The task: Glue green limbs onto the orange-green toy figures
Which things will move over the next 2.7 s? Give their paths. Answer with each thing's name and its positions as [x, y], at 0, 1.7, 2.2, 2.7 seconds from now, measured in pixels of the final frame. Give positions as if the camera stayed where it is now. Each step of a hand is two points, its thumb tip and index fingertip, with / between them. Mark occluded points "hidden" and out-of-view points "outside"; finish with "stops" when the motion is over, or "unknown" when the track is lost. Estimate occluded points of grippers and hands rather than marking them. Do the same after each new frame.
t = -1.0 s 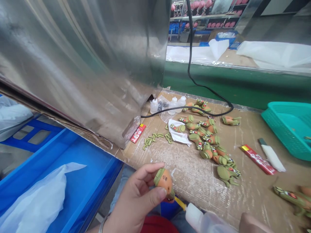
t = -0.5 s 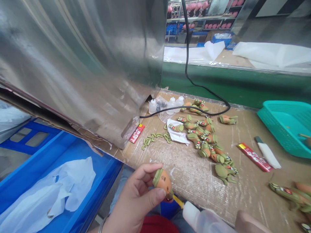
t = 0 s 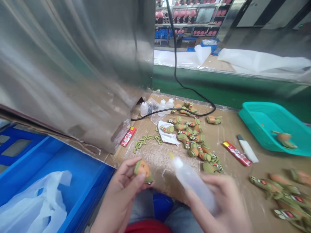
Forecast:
orange-green toy figure: [143, 172] [163, 195] stops
clear glue bottle with yellow nozzle: [192, 183] [175, 161] stops
left hand: [146, 170]/[144, 159] [171, 209]/[163, 181] [172, 211]/[163, 183] [170, 210]/[162, 184]

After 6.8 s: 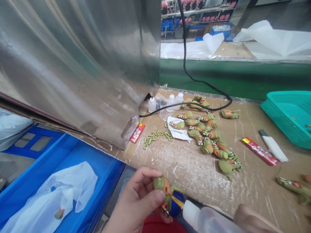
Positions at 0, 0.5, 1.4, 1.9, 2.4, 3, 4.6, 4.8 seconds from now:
orange-green toy figure: [164, 193] [165, 194] [134, 170] [126, 169] [135, 173] [133, 170] [154, 182] [158, 188]
clear glue bottle with yellow nozzle: hidden hidden [202, 153] [178, 179] [195, 149] stops
small green toy limb: [176, 188] [178, 190] [148, 163] [142, 160] [148, 164] [147, 162] [170, 175] hidden
small green toy limb: hidden hidden hidden hidden hidden hidden [180, 173] [172, 187]
left hand: [164, 191]/[161, 176] [166, 194]/[162, 177] [140, 165]/[138, 159] [133, 163]/[132, 158] [140, 165]/[137, 159] [139, 164]/[136, 158] [155, 176]/[155, 166] [164, 187]/[160, 172]

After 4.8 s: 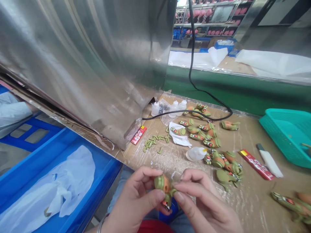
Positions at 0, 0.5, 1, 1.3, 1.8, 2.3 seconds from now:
orange-green toy figure: [164, 190] [169, 205] [177, 208] [190, 199] [239, 201] [293, 204]
orange-green toy figure: [226, 177] [226, 177] [226, 177] [226, 177] [226, 177] [180, 186]
left hand: [166, 190]/[162, 176] [172, 212]/[167, 189] [178, 208]/[175, 191] [188, 190]/[182, 183] [186, 188]/[185, 186] [188, 195]/[189, 175]

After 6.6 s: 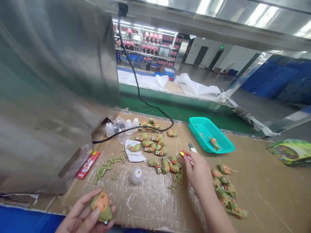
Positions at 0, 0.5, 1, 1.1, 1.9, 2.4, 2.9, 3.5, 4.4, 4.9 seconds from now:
red glue box with yellow end: [187, 157] [151, 173] [138, 177] [138, 177] [138, 177] [135, 178] stops
right hand: [180, 157]/[180, 156] [156, 170]/[157, 181] [145, 167]/[149, 184] [146, 168]/[149, 183] [145, 166]/[149, 182] [143, 167]/[148, 183] [144, 168]/[149, 184] stops

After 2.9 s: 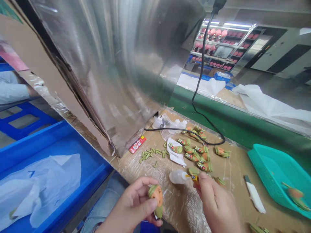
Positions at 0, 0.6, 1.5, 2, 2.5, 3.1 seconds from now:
red glue box with yellow end: [195, 180] [194, 180] [194, 180] [195, 180] [222, 188] [262, 201]

